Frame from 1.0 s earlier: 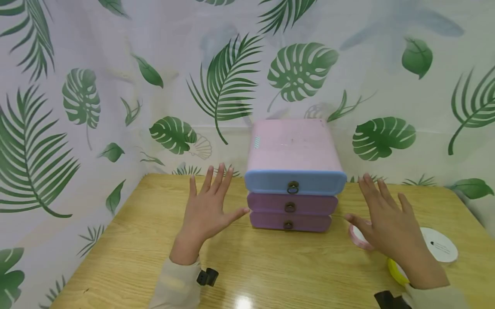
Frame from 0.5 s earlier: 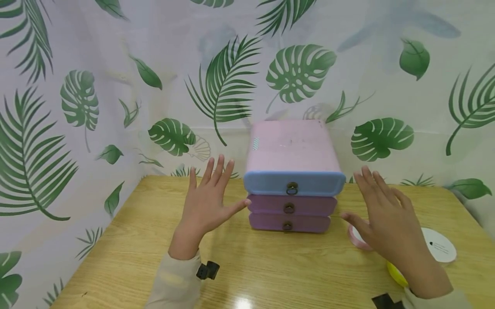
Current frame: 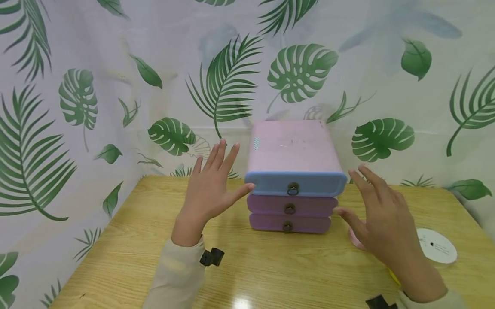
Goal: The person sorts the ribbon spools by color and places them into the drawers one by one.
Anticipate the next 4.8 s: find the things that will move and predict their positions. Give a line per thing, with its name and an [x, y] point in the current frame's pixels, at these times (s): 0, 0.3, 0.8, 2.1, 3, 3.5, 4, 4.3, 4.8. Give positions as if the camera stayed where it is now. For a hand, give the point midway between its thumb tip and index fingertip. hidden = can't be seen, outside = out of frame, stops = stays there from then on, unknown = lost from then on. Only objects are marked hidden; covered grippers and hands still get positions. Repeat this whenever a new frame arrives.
blue drawer with ring pull: [295, 183] [295, 183] [295, 183] [295, 183] [295, 183] [295, 184] [295, 184] [296, 189] [298, 199]
left hand: [253, 163] [260, 153] [263, 149] [266, 156] stops
right hand: [344, 187] [337, 187] [327, 194] [306, 194] [300, 194] [297, 191] [296, 190] [296, 197] [300, 210]

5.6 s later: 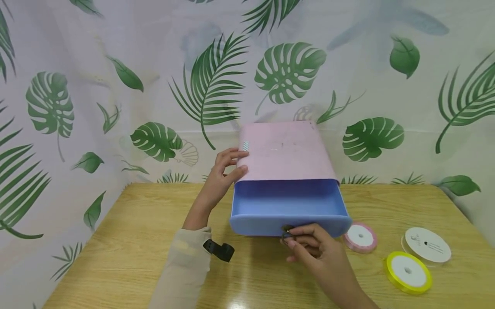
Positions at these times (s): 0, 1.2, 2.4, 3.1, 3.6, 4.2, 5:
right hand: [293, 231] [299, 237] [345, 237] [397, 230] [401, 241] [400, 250] [395, 257]

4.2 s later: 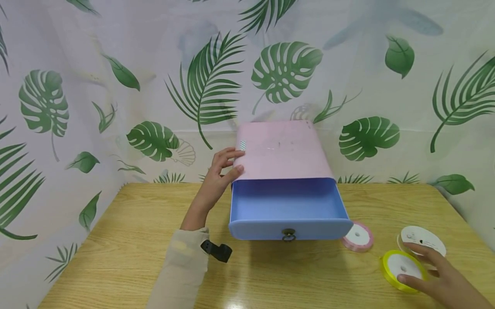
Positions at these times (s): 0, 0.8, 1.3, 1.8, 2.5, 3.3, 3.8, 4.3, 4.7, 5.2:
yellow ribbon spool: [405, 270] [405, 270] [404, 270] [402, 271] [400, 267] [405, 231] [385, 202] [353, 195] [327, 191] [299, 191]
right hand: [396, 248] [391, 255] [390, 258] [390, 258] [388, 256] [389, 223] [371, 201] [345, 195] [319, 192] [295, 192]

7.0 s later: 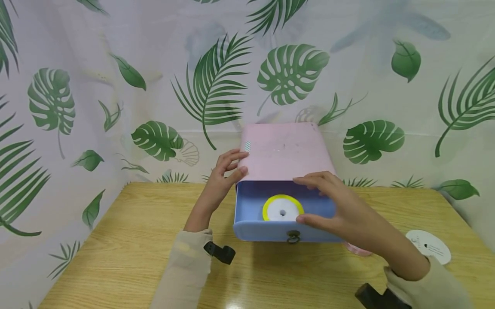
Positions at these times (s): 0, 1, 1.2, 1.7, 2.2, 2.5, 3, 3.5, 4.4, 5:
blue drawer with ring pull: [292, 224] [292, 224] [292, 224] [292, 224] [292, 224] [292, 224] [295, 223] [294, 222] [292, 202] [290, 195]
right hand: [297, 197] [318, 238] [317, 244] [311, 246] [309, 247] [304, 248] [294, 242] [295, 235] [291, 212] [290, 203]

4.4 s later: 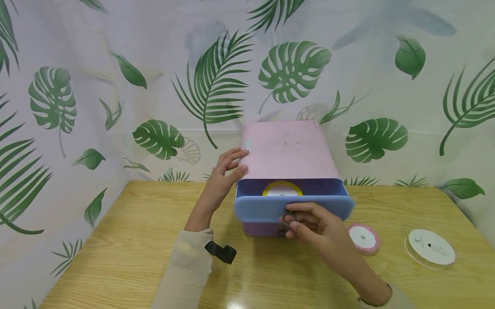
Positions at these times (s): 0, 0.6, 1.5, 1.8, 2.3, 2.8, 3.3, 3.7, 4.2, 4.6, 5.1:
blue drawer with ring pull: [293, 202] [292, 194] [289, 188] stops
right hand: [292, 211] [292, 203] [289, 191] [290, 190] [290, 191] [298, 200] [300, 209] [295, 213] [285, 213] stops

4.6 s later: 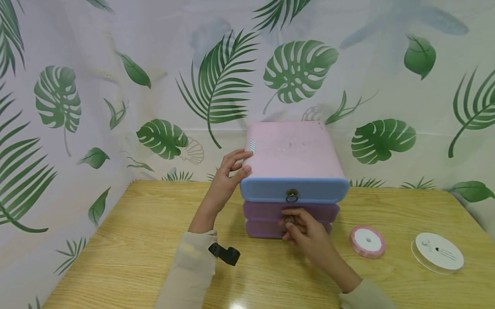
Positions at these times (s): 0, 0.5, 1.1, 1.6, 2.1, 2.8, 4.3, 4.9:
purple drawer with ring pull: [291, 213] [291, 213] [291, 216] [293, 222] [294, 231] [294, 244] stops
right hand: [288, 213] [289, 214] [288, 219] [290, 227] [291, 240] [293, 257] [350, 260] [386, 232]

